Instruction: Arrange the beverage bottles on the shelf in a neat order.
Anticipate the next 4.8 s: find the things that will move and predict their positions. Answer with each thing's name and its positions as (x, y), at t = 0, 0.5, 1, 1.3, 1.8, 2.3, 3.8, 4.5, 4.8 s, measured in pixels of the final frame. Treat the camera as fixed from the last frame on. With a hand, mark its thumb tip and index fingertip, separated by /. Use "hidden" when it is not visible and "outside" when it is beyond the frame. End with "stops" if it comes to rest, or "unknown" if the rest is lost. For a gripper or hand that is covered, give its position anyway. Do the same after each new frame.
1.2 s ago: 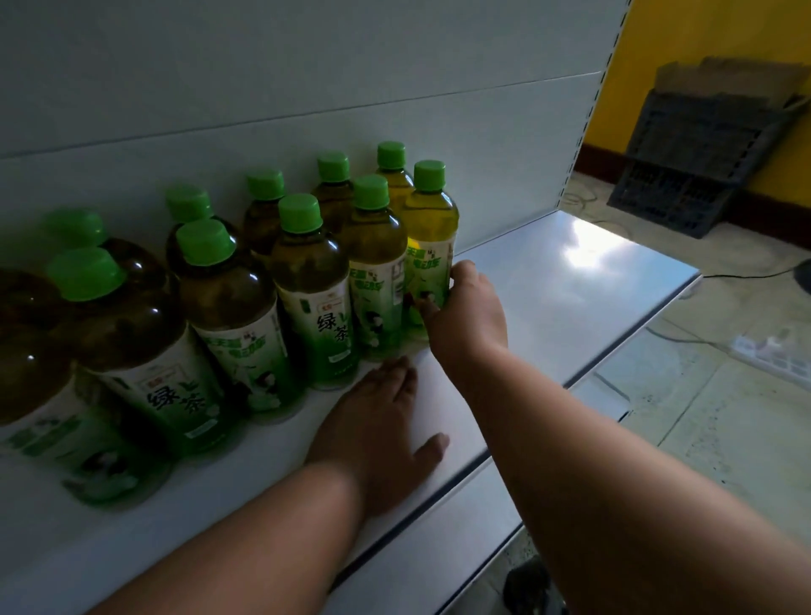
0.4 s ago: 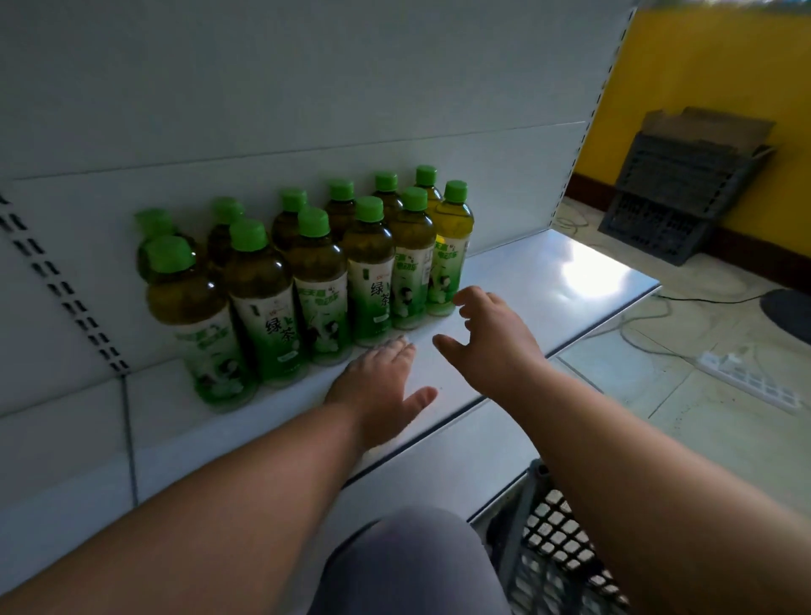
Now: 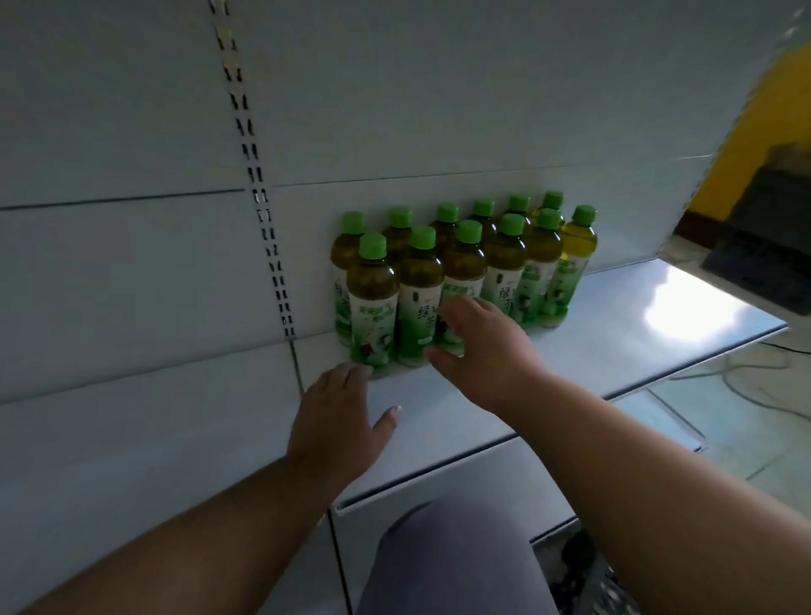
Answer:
green tea bottle: (373, 304) (373, 304) (367, 310) (365, 307) (382, 321) stops
green tea bottle: (418, 298) (418, 298) (418, 298) (418, 298) (416, 301) (415, 302) (437, 302) stops
left hand: (398, 406)/(367, 368) (394, 373)/(334, 331) (387, 368)/(333, 329) (383, 366)/(332, 329) (383, 349)/(319, 295) (431, 298)/(381, 211) (451, 217)/(427, 194) (492, 215)/(467, 190) (510, 201)/(488, 175)
right hand: (425, 348)/(436, 313) (375, 250)/(381, 212) (363, 239)/(368, 234) (360, 251)/(368, 239) (400, 247)/(399, 228) (417, 245)/(410, 234) (482, 218)/(483, 206) (504, 228)/(500, 212) (545, 206)/(541, 185)

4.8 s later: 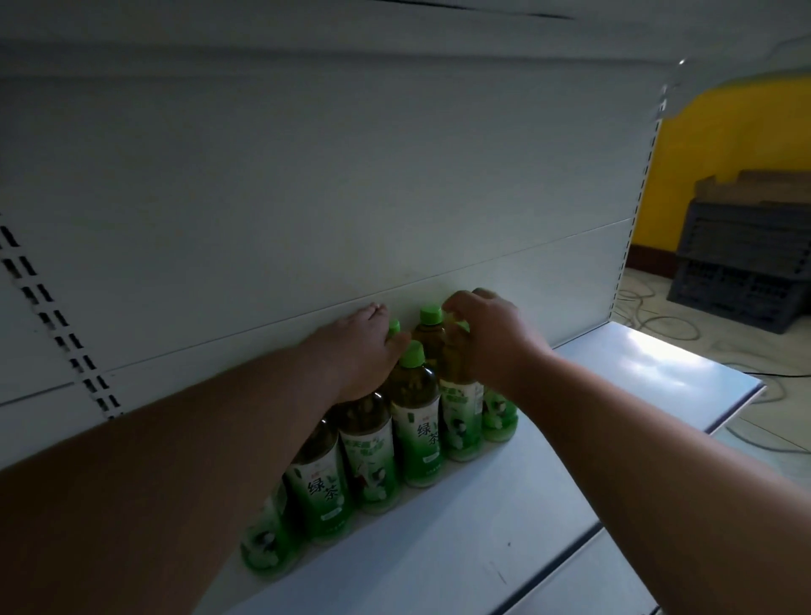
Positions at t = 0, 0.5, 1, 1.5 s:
green tea bottle: (499, 406) (499, 406) (499, 406) (506, 377)
left hand: (405, 330)/(384, 298) (425, 335)/(403, 304) (476, 319)/(448, 286) (467, 324)/(444, 293)
right hand: (449, 327)/(443, 302) (457, 344)/(450, 324) (496, 322)/(499, 297) (491, 323)/(491, 300)

